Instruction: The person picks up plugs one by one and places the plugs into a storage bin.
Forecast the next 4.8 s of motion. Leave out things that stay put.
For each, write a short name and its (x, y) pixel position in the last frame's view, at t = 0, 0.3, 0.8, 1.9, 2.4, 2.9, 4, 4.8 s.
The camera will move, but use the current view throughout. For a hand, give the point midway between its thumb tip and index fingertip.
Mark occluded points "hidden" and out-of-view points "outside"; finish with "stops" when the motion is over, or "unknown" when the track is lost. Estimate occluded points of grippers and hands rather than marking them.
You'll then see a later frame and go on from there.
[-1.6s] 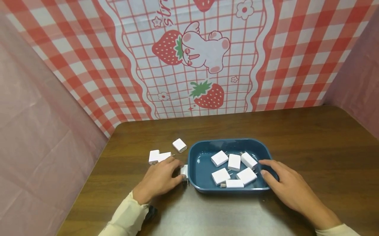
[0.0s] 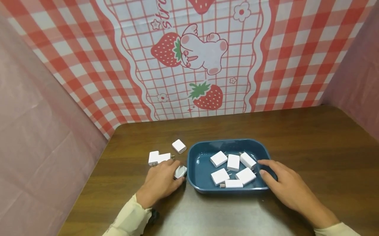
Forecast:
white charger plug: (181, 172) (181, 173) (180, 174) (176, 173) (176, 167) (175, 159) (182, 142) (201, 128)
left hand: (186, 171) (187, 170) (186, 171) (182, 171) (182, 165) (180, 158) (187, 141) (206, 127)

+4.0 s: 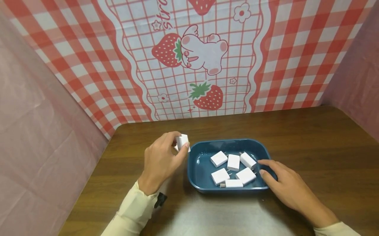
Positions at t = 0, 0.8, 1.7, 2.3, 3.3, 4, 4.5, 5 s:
white charger plug: (182, 142) (201, 128) (227, 134) (233, 146) (236, 150) stops
left hand: (188, 141) (206, 127) (233, 133) (239, 146) (239, 147) (233, 129) (218, 117) (196, 123)

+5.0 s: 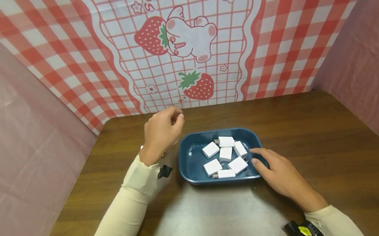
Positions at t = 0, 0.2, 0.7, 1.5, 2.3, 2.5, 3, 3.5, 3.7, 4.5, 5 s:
white charger plug: hidden hidden hidden (145, 150) (145, 150) (145, 151) (144, 153) (144, 152) (145, 152) (151, 144) (169, 143)
left hand: (185, 115) (178, 120) (165, 140) (149, 148) (151, 149) (152, 150) (151, 152) (152, 151) (152, 150) (157, 144) (170, 142)

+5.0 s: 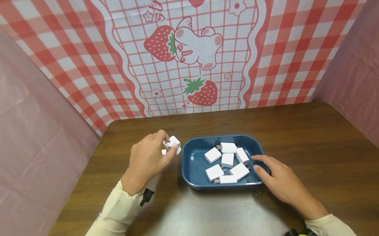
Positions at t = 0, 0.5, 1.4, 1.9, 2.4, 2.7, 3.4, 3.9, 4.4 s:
white charger plug: (174, 146) (187, 151) (207, 139) (214, 140) (213, 146) (206, 150) stops
left hand: (175, 145) (189, 149) (210, 136) (219, 138) (217, 141) (215, 136) (192, 130) (177, 140) (165, 155)

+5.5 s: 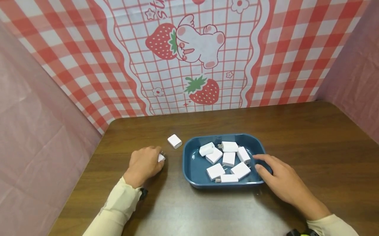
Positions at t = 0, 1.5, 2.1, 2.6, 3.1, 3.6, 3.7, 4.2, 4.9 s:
white charger plug: (161, 157) (163, 156) (166, 155) (163, 150) (173, 149) (183, 149) (185, 149) (194, 153) (197, 156)
left hand: (165, 157) (167, 154) (170, 152) (168, 147) (176, 146) (187, 146) (189, 147) (196, 149) (202, 152)

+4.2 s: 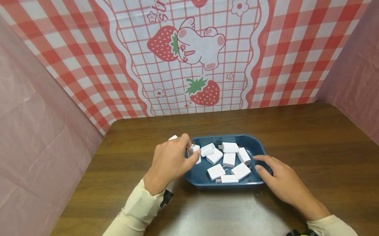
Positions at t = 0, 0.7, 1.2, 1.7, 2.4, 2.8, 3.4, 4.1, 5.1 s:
white charger plug: (195, 153) (197, 156) (197, 158) (199, 158) (204, 161) (205, 162) (205, 162) (203, 162) (199, 166)
left hand: (197, 149) (203, 152) (205, 155) (206, 155) (208, 159) (210, 160) (209, 161) (209, 159) (193, 146)

